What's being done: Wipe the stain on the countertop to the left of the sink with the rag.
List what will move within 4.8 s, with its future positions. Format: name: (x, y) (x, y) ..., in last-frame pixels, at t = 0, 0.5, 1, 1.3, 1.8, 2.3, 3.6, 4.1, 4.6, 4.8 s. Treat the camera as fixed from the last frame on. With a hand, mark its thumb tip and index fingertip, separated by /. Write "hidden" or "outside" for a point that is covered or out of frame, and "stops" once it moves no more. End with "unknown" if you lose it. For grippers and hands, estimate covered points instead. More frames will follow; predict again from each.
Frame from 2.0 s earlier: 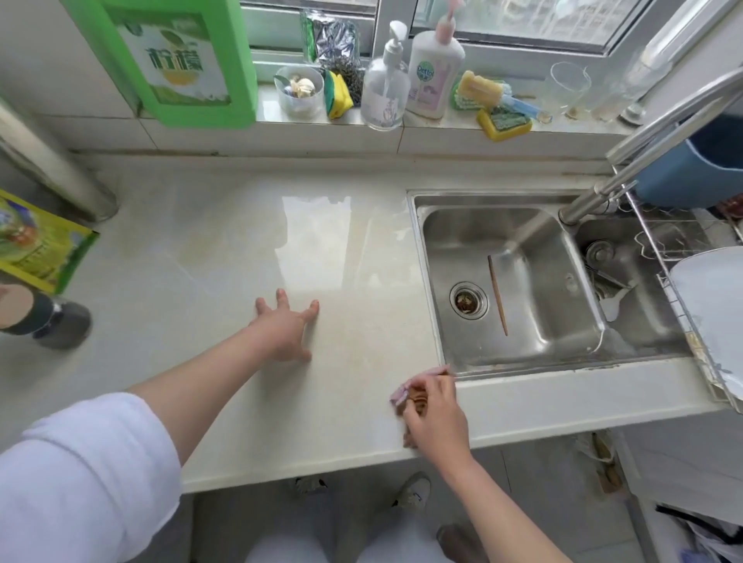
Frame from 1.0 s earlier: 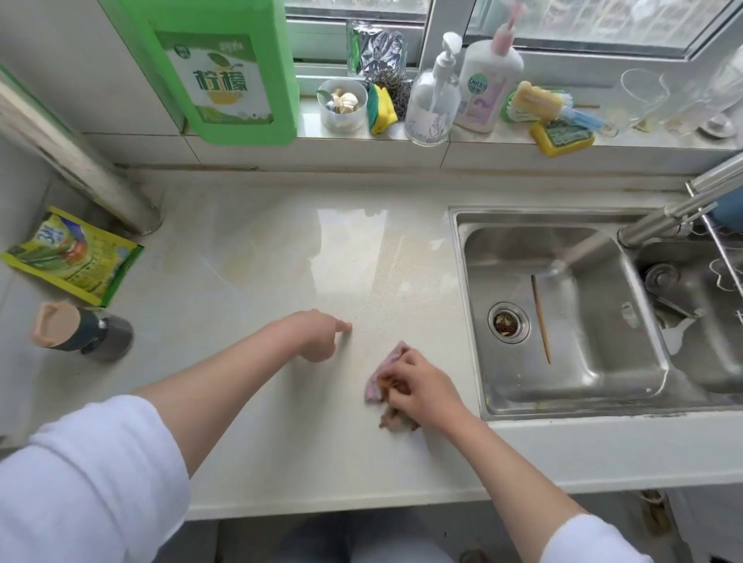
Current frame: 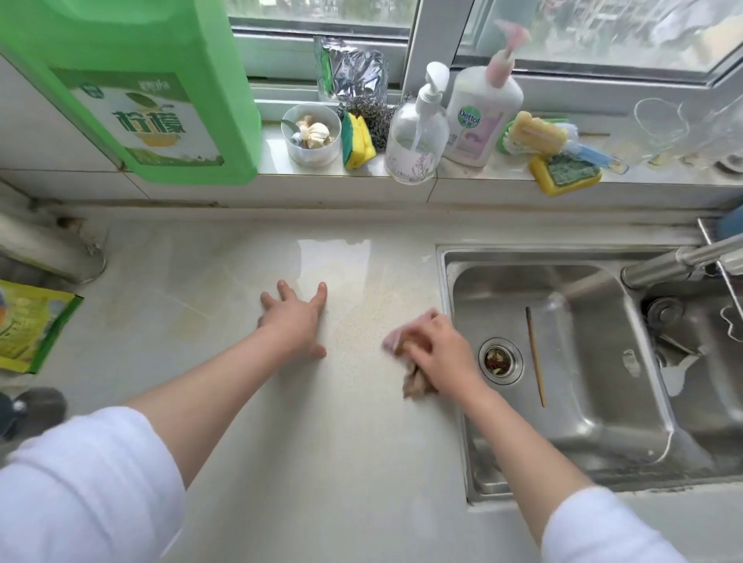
pink stained rag: (411, 351) (418, 317) (407, 302) (397, 286) (408, 258) (413, 234) (285, 286) (230, 283) (228, 264) (298, 236)
left hand: (325, 347)/(321, 280) (327, 348)/(322, 280) (301, 302)/(299, 270) (302, 312)/(295, 256) (289, 304)/(296, 253) (292, 289)/(293, 252) (242, 277)/(250, 243) (211, 318)/(211, 254) (208, 317)/(179, 242) (189, 316)/(174, 247)
right hand: (406, 347)/(402, 336) (421, 307)/(420, 296) (401, 299)/(401, 288) (396, 287)/(390, 271) (410, 253)/(409, 241) (413, 247)/(403, 233) (283, 307)/(275, 292) (243, 292)/(225, 283) (235, 277)/(217, 268) (289, 248)/(294, 231)

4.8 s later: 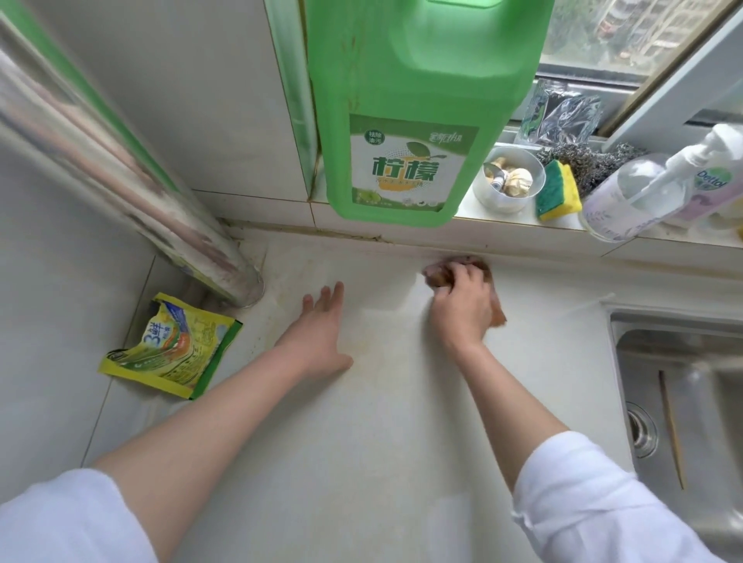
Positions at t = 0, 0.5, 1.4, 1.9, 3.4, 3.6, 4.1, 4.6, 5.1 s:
pink stained rag: (456, 279) (496, 324) (502, 390) (513, 409) (595, 547) outside outside outside outside
left hand: (349, 357)/(336, 280) (342, 363)/(336, 296) (343, 424)/(337, 349) (340, 417)/(339, 350) (347, 516)/(353, 431) (348, 519)/(353, 432) outside/(335, 504) outside/(336, 505) outside/(290, 504)
right hand: (448, 291)/(450, 272) (485, 321)/(493, 315) (500, 392)/(499, 378) (509, 413)/(515, 383) (589, 543)/(588, 520) outside outside outside outside

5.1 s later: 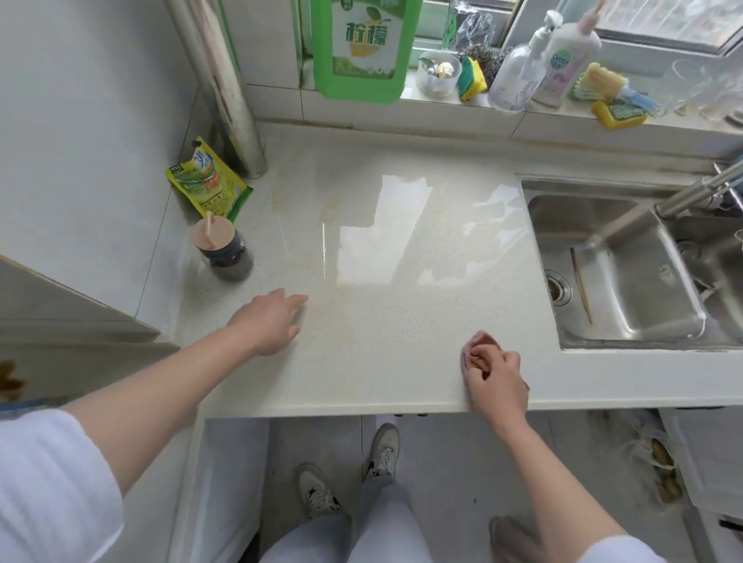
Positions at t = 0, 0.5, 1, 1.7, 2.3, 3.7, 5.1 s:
pink stained rag: (479, 359) (396, 322) (384, 277) (343, 247) (354, 159) (302, 165) (238, 229)
yellow-green seasoning packet: (209, 182) (209, 182) (209, 182) (209, 182) (209, 182) (209, 182) (214, 162)
left hand: (296, 325)/(302, 293) (255, 325)/(291, 299) (254, 325)/(276, 292) (307, 268)/(287, 221) (302, 264)/(271, 213) (266, 195)/(263, 187) (182, 142)/(191, 118)
right hand: (471, 367)/(468, 354) (391, 324)/(390, 308) (380, 278)/(381, 267) (350, 259)/(331, 249) (355, 164)/(350, 154) (303, 168)/(293, 158) (245, 237)/(230, 241)

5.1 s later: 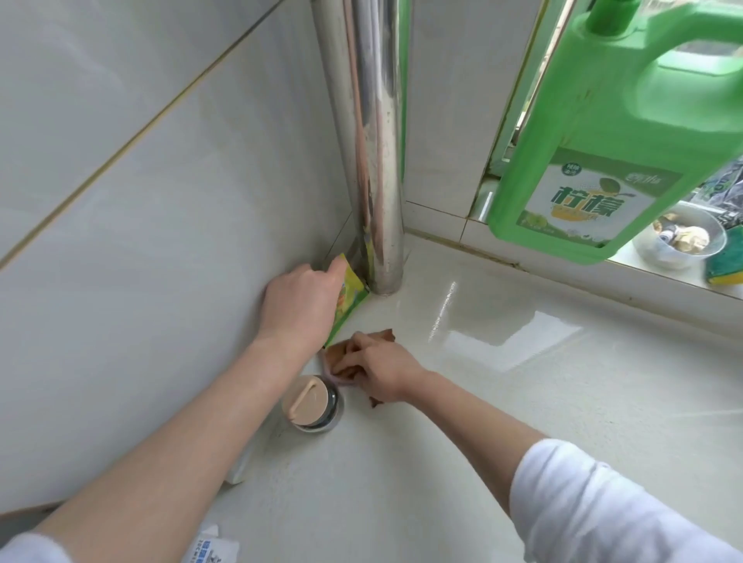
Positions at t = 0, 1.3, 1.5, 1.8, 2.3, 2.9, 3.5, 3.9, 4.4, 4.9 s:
pink stained rag: (348, 360) (400, 373) (356, 427) (314, 415) (287, 462) (337, 529) (290, 548) (280, 516) (253, 544) (287, 557)
yellow-green seasoning packet: (347, 296) (362, 292) stops
spice jar with peach lid: (312, 404) (321, 414) (303, 406) (294, 370) (315, 357) (340, 359) (334, 356) stops
long blue and white aluminum foil box: (209, 549) (209, 549) (209, 549) (209, 549) (209, 549) (209, 549) (209, 549) (72, 545) (61, 556) outside
left hand: (319, 285)/(338, 256) (316, 429)/(321, 381) (296, 418)/(294, 372) (297, 395)/(293, 342) (311, 381)/(314, 330) (339, 379)/(339, 327) (294, 429)/(316, 417) (207, 552)/(227, 547) outside/(219, 521) (231, 551)/(235, 521)
right hand: (351, 374)/(336, 371) (392, 392)/(383, 369) (357, 440)/(334, 423) (303, 429)/(291, 410) (283, 490)/(260, 469) (353, 559)/(328, 549) outside (266, 547)/(256, 521) outside/(229, 556) outside

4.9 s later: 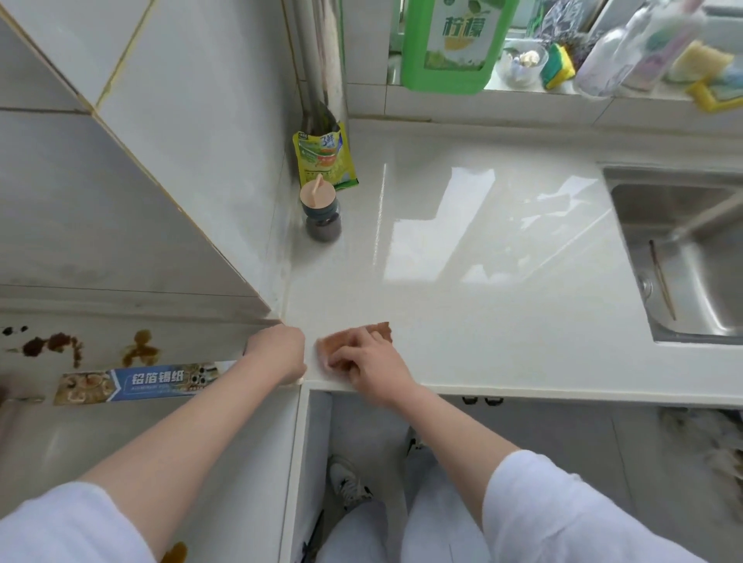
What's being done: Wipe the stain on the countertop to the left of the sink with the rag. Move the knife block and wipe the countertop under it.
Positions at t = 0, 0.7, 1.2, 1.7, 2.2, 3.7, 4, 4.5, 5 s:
pink stained rag: (342, 347) (460, 307) (462, 272) (363, 307) (243, 362) outside outside outside outside
long blue and white aluminum foil box: (174, 380) (191, 389) stops
left hand: (299, 358)/(292, 346) (388, 311)/(388, 303) (432, 278)/(390, 247) (337, 272)/(320, 277) (272, 333)/(267, 331) (40, 416)/(67, 422) outside outside (53, 529)/(35, 496)
right hand: (348, 370)/(331, 367) (461, 305)/(447, 300) (435, 256)/(423, 270) (320, 223)/(323, 256) (302, 227)/(294, 242) (178, 356)/(101, 302) (4, 390)/(119, 394) (25, 450)/(52, 426) (71, 493)/(72, 452)

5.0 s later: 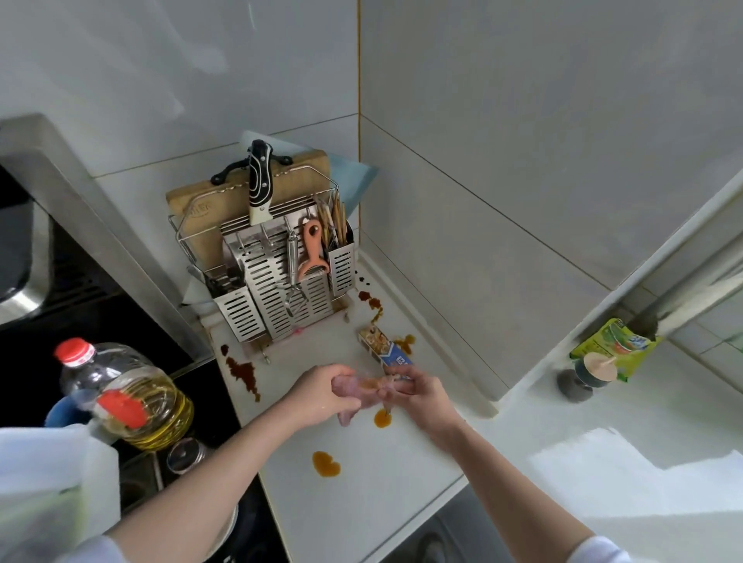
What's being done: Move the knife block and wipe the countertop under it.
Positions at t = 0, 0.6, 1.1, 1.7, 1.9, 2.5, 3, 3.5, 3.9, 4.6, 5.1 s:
pink stained rag: (362, 391) (345, 383) (351, 381) (351, 381) (351, 381) (337, 383) (350, 370) (399, 310) (367, 289) (370, 285) (369, 283)
long blue and white aluminum foil box: (398, 364) (419, 358) (438, 370) (573, 450) (583, 453) (588, 462) (588, 462) hidden hidden hidden hidden
left hand: (358, 398)/(355, 375) (348, 364)/(332, 352) (379, 339)/(370, 334) (492, 425)/(479, 424) (494, 434)/(493, 427) (327, 359)/(315, 353) (345, 371)/(345, 365) (331, 370)/(321, 348) (325, 371)/(323, 346) stops
right hand: (378, 392)/(385, 373) (417, 395)/(427, 380) (441, 409)/(443, 384) (594, 481)/(581, 455) (603, 481)/(589, 449) (413, 399)/(408, 390) (349, 371)/(352, 363) (391, 325)/(391, 323) (361, 307)/(356, 303) (366, 301)/(357, 293) (367, 301)/(357, 298)

